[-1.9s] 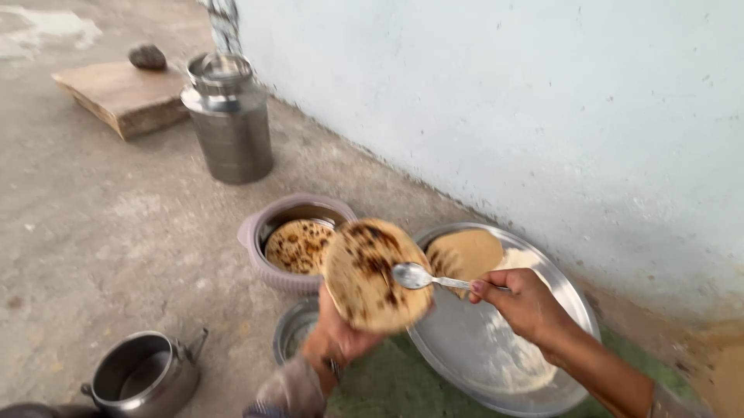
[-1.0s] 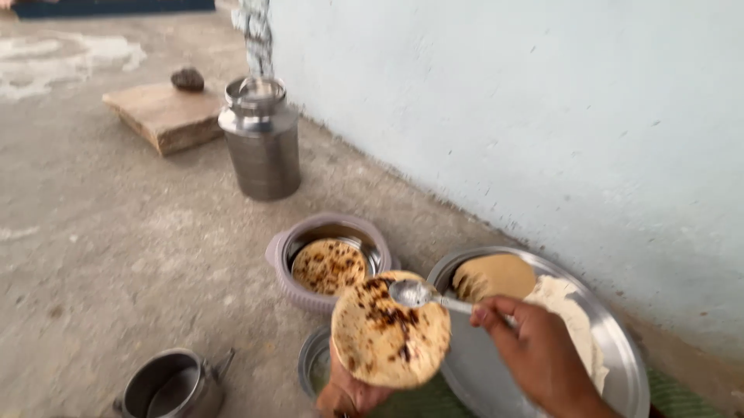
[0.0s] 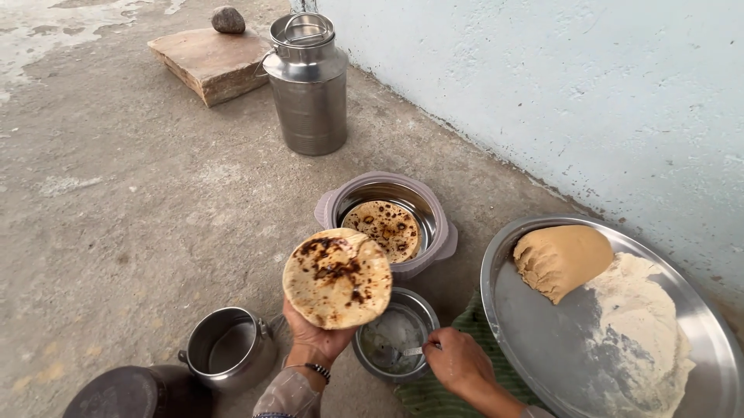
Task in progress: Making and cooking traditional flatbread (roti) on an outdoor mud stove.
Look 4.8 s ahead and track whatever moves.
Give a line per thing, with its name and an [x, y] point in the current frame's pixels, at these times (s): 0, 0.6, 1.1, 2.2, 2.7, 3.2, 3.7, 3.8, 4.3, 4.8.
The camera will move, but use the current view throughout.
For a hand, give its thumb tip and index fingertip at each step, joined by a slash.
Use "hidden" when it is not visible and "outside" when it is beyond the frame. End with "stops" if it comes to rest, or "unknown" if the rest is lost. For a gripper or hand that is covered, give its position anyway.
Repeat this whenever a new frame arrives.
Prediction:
roti with dark charred streaks: [337, 278] [336, 269] [398, 278] [368, 249] [366, 224] [374, 216] [356, 209] [353, 210] [346, 205] hidden
steel spoon: [412, 351] [430, 337] [429, 266] [441, 289] hidden hidden hidden hidden hidden hidden
roti with small brown spots: [384, 229] [384, 229] [384, 229] [384, 229] [384, 229] [384, 229] [394, 241] [394, 238] [448, 169] [390, 187]
left hand: [286, 278]/[331, 255] [288, 267]/[335, 243] [348, 267]/[400, 249] [312, 244]/[362, 222] [324, 210]/[354, 207] [334, 207]/[364, 202] [316, 204]/[343, 197] [312, 204]/[340, 196] [292, 210]/[332, 188] [330, 194]/[371, 182]
right hand: [425, 346]/[428, 347] [458, 336]/[463, 352] [469, 267]/[473, 285] [487, 299]/[485, 320] unknown

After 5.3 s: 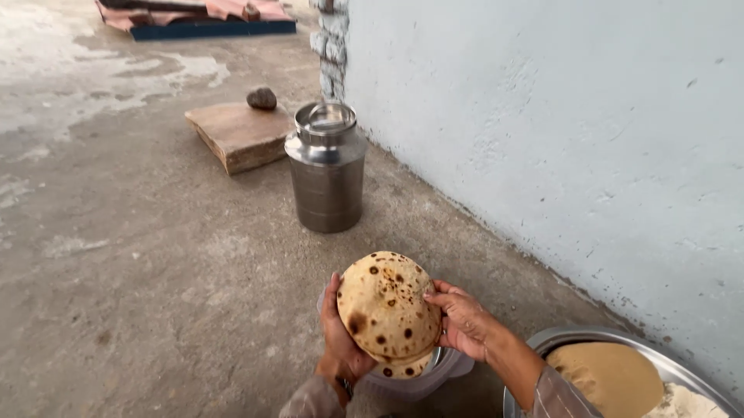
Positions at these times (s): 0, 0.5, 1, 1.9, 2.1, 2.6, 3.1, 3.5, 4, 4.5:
roti with small brown spots: [388, 305] [397, 322] [403, 317] [401, 335] stops
left hand: [332, 277]/[388, 275] [369, 312]/[355, 297] [383, 320]/[370, 287] [451, 350]/[442, 310] outside/[543, 398] outside outside outside outside outside
right hand: [427, 291]/[418, 287] [423, 327]/[432, 312] [421, 328]/[429, 323] [480, 341]/[467, 328] [556, 399]/[541, 381] outside outside outside outside outside/[706, 410]

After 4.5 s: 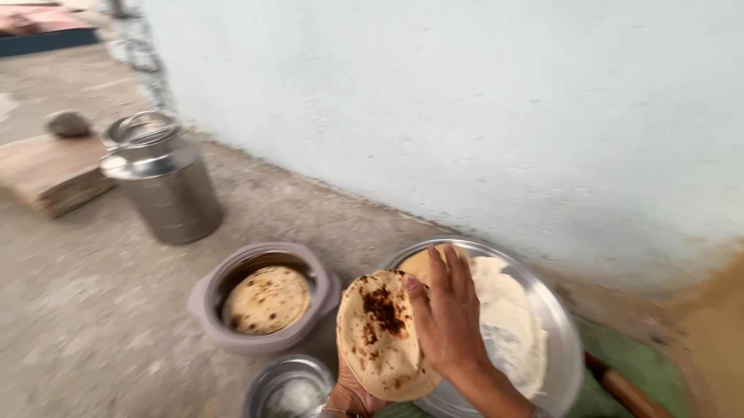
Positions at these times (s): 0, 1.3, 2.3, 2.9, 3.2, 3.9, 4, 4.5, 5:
steel spoon: [332, 397] [332, 397] [332, 397] [318, 406] [327, 404] [332, 359] [329, 343] [295, 352] [289, 371]
roti with a dark burnt patch: [386, 334] [296, 345] [227, 350] [238, 339] [233, 340] [205, 354] [208, 360] [245, 350] [249, 349]
left hand: [357, 330]/[409, 321] [291, 366]/[286, 340] [193, 349]/[220, 332] [181, 352]/[222, 320] [177, 356]/[223, 320] [164, 372]/[202, 333] [166, 374]/[207, 336] [202, 353]/[252, 322] [205, 353]/[267, 325]
right hand: [407, 281]/[435, 243] [319, 354]/[341, 329] [349, 293]/[336, 320] [337, 397]/[345, 398] [343, 389]/[346, 391] [372, 342]/[371, 353] [370, 326]/[370, 337] [316, 336]/[334, 345] [323, 353]/[328, 365]

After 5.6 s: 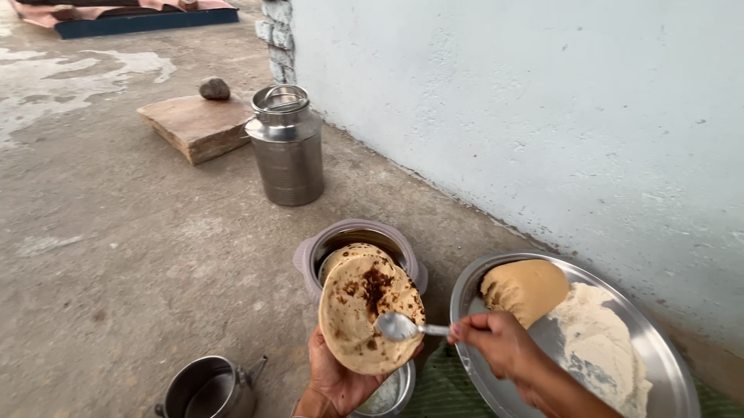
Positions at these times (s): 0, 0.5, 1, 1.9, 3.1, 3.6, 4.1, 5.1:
steel spoon: [423, 329] [405, 329] [403, 352] [427, 317] [401, 315] [404, 309] [384, 376] [381, 384]
roti with a dark burnt patch: [372, 315] [371, 316] [362, 310] [371, 295] [371, 304] [341, 305] [300, 316] [312, 322]
left hand: [332, 309]/[382, 296] [334, 310]/[390, 308] [322, 310]/[378, 303] [329, 290]/[386, 284] [344, 300]/[395, 291] [304, 299]/[344, 284] [255, 315]/[295, 295] [269, 317]/[307, 296]
right hand: [454, 329]/[452, 344] [436, 331]/[434, 347] [442, 350]/[440, 363] [451, 323]/[448, 330] [440, 312]/[430, 330] [440, 314]/[437, 328] [402, 372]/[405, 381] [402, 381]/[405, 391]

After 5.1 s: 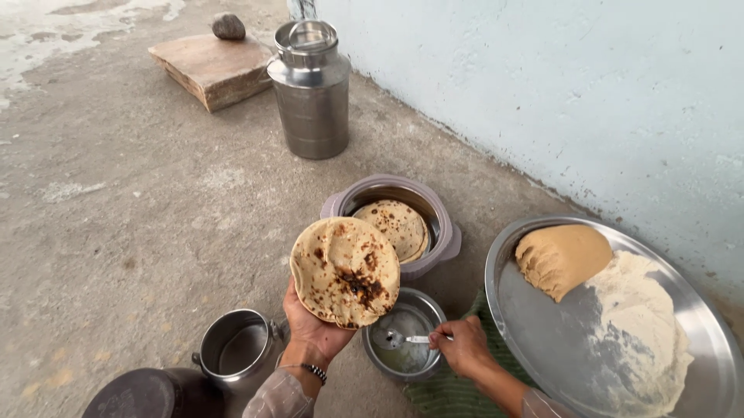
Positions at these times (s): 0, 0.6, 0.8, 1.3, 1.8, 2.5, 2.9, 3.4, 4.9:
steel spoon: [414, 339] [439, 287] [420, 309] [444, 299] [440, 287] [459, 283] [440, 292] [440, 321] [483, 299]
roti with a dark burnt patch: [344, 272] [357, 275] [377, 274] [382, 274] [397, 281] [399, 277] [417, 273] [429, 282] [453, 324]
left hand: [299, 264]/[338, 244] [314, 268]/[360, 248] [328, 263]/[377, 249] [341, 264]/[395, 256] [348, 268]/[410, 273] [355, 267]/[413, 267] [365, 257]/[435, 265] [378, 265]/[437, 265] [406, 296]/[438, 287]
right hand: [432, 337]/[435, 347] [473, 288]/[475, 304] [455, 305]/[457, 322] [468, 301]/[473, 314] [470, 294]/[469, 309] [488, 296]/[485, 309] [475, 302]/[473, 312] [483, 328]/[477, 336] [525, 334]/[518, 310]

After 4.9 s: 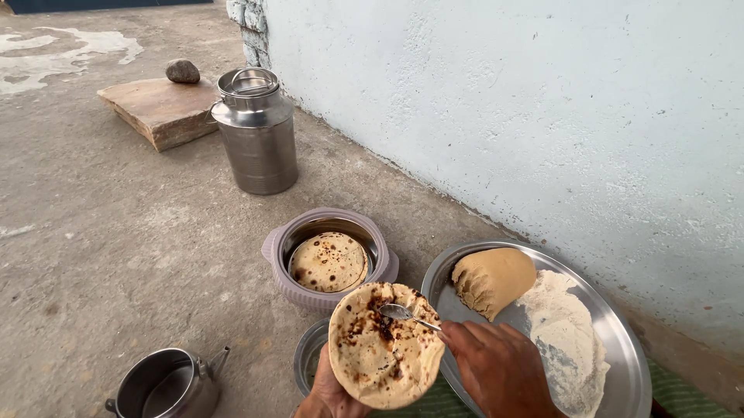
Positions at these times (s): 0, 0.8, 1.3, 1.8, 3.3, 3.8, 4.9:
roti with a dark burnt patch: [386, 345] [301, 260] [335, 242] [353, 266] hidden hidden hidden
left hand: [350, 322]/[380, 312] [251, 259]/[292, 248] [335, 245]/[316, 235] [548, 273]/[538, 258] outside outside outside
right hand: [454, 349]/[447, 327] [360, 363]/[366, 359] [377, 355]/[375, 345] [593, 350]/[589, 338] outside outside outside

